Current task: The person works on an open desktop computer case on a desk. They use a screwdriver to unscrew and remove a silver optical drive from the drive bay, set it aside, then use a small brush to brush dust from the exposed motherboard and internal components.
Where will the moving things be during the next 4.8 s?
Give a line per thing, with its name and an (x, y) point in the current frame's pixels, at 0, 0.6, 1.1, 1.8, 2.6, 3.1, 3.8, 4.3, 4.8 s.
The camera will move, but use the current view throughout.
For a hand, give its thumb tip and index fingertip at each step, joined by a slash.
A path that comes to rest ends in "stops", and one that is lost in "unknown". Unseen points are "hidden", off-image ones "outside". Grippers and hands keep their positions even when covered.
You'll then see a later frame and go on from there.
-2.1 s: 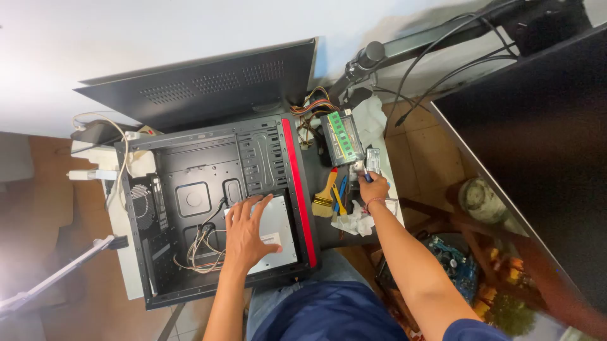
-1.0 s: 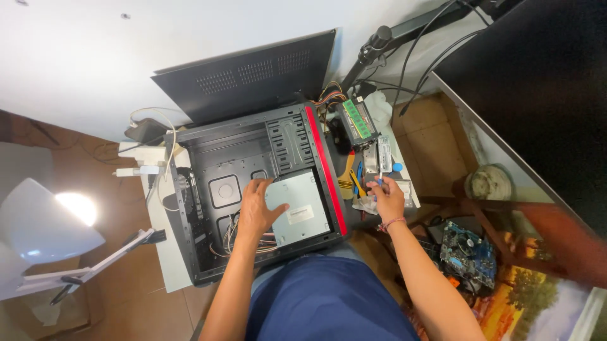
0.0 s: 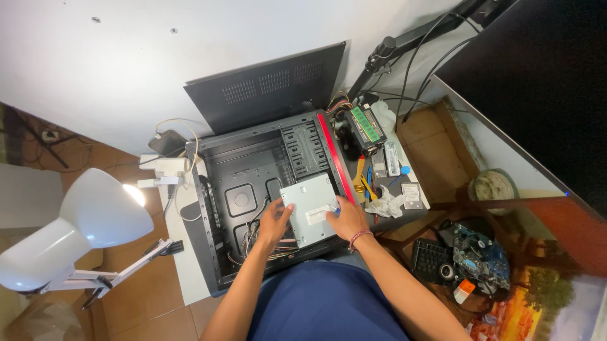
left hand: (292, 207)/(283, 198) (287, 199)/(278, 188) (290, 198)/(276, 176) (296, 209)/(275, 182) (292, 210)/(276, 182) (289, 210)/(270, 186) (289, 210)/(272, 191) (288, 212)/(279, 201) (292, 214)/(282, 204)
right hand: (327, 213)/(335, 200) (322, 207)/(332, 196) (327, 204)/(339, 182) (323, 213)/(333, 189) (323, 213)/(334, 192) (326, 216)/(330, 191) (327, 217)/(330, 190) (329, 232)/(334, 189) (333, 232)/(337, 187)

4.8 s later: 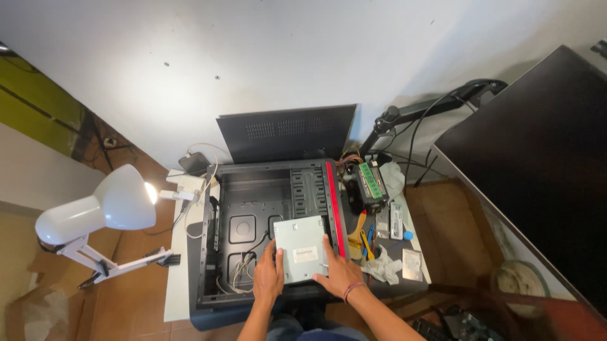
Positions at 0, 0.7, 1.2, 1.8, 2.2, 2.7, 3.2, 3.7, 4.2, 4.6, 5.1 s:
blue-handled screwdriver: (325, 266) (325, 267) (322, 264) (324, 260) (311, 273) (283, 279) (276, 277) (276, 277) (278, 277) (279, 278) (273, 277)
left hand: (279, 249)/(274, 240) (279, 247)/(274, 239) (277, 247)/(272, 238) (279, 258)/(274, 240) (278, 262)/(277, 249) (278, 266)/(277, 253) stops
right hand: (315, 277)/(328, 234) (316, 278)/(330, 234) (313, 276)/(326, 233) (313, 272)/(323, 245) (306, 275)/(308, 263) (278, 280)/(282, 276) (273, 279)/(280, 274) (273, 274)/(282, 283) (276, 279)/(278, 278) (281, 278)/(292, 282) (273, 281)/(277, 283)

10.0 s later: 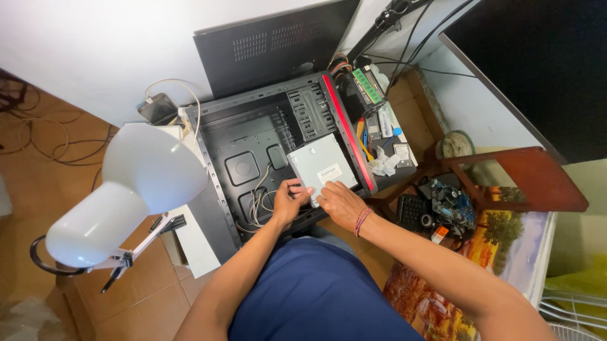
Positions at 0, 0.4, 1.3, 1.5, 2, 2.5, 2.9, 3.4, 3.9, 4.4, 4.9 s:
silver optical drive: (322, 169) (322, 168) (322, 169) (321, 168) (323, 167) (330, 165) (337, 160) (339, 161) (328, 154) (307, 127) (289, 126)
blue-handled screwdriver: hidden hidden hidden hidden (331, 194) (368, 177) (359, 163) (366, 156) (363, 140) (367, 136) (351, 133)
left hand: (311, 190)/(302, 181) (311, 190)/(301, 181) (311, 190)/(302, 181) (310, 189)/(301, 180) (312, 188)/(303, 179) (317, 179)/(304, 171) (322, 175)/(311, 168) (332, 170)/(316, 167) (321, 170)/(325, 160) (316, 146)/(309, 132) (304, 139)/(294, 128)
right hand: (326, 205)/(323, 202) (314, 200)/(325, 203) (325, 206)/(324, 206) (326, 207)/(326, 208) (329, 199)/(331, 193) (362, 175)/(365, 172) (352, 171)/(362, 169) (359, 164)/(365, 165) (371, 135)/(355, 138) (363, 145)/(358, 136) (352, 138)/(345, 128)

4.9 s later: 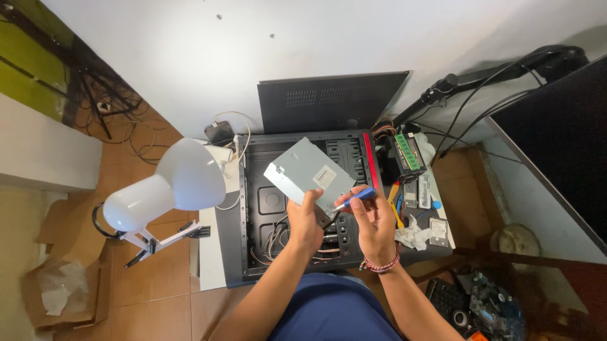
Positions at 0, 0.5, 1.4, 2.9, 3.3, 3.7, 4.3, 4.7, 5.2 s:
silver optical drive: (309, 177) (310, 176) (313, 182) (321, 183) (319, 184) (318, 186) (321, 182) (320, 186) (314, 188)
blue-handled screwdriver: (357, 197) (354, 199) (354, 205) (361, 214) (354, 212) (344, 211) (349, 214) (348, 213) (339, 214)
left hand: (318, 191)/(315, 179) (320, 189)/(316, 179) (327, 194)/(318, 184) (332, 197)/(325, 187) (330, 197)/(321, 187) (328, 194)/(322, 188) (332, 193)/(325, 185) (330, 196)/(325, 188) (326, 197)/(319, 190)
right hand: (356, 201)/(354, 191) (352, 203)/(352, 194) (356, 196)/(359, 194) (354, 220)/(363, 227) (355, 217)/(353, 212) (352, 216)/(348, 205) (350, 215)/(363, 220) (348, 215)/(363, 224) (347, 217)/(347, 211)

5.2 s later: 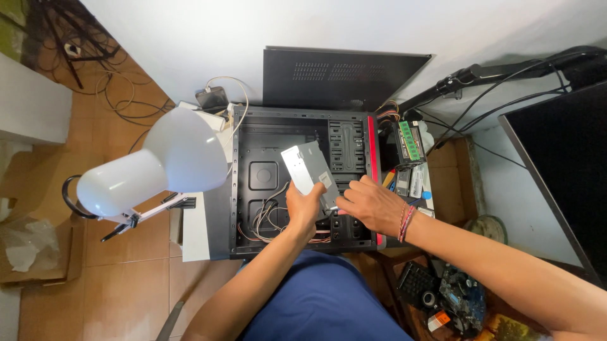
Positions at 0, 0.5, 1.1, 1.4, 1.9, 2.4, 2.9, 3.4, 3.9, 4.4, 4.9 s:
right hand: (344, 212)/(344, 205) (338, 207)/(344, 206) (337, 200)/(356, 219) (337, 211)/(347, 210) (339, 211)/(340, 207) (332, 206)/(344, 207) (335, 214)/(341, 204) (340, 203)/(330, 196) (337, 212)/(337, 203) stops

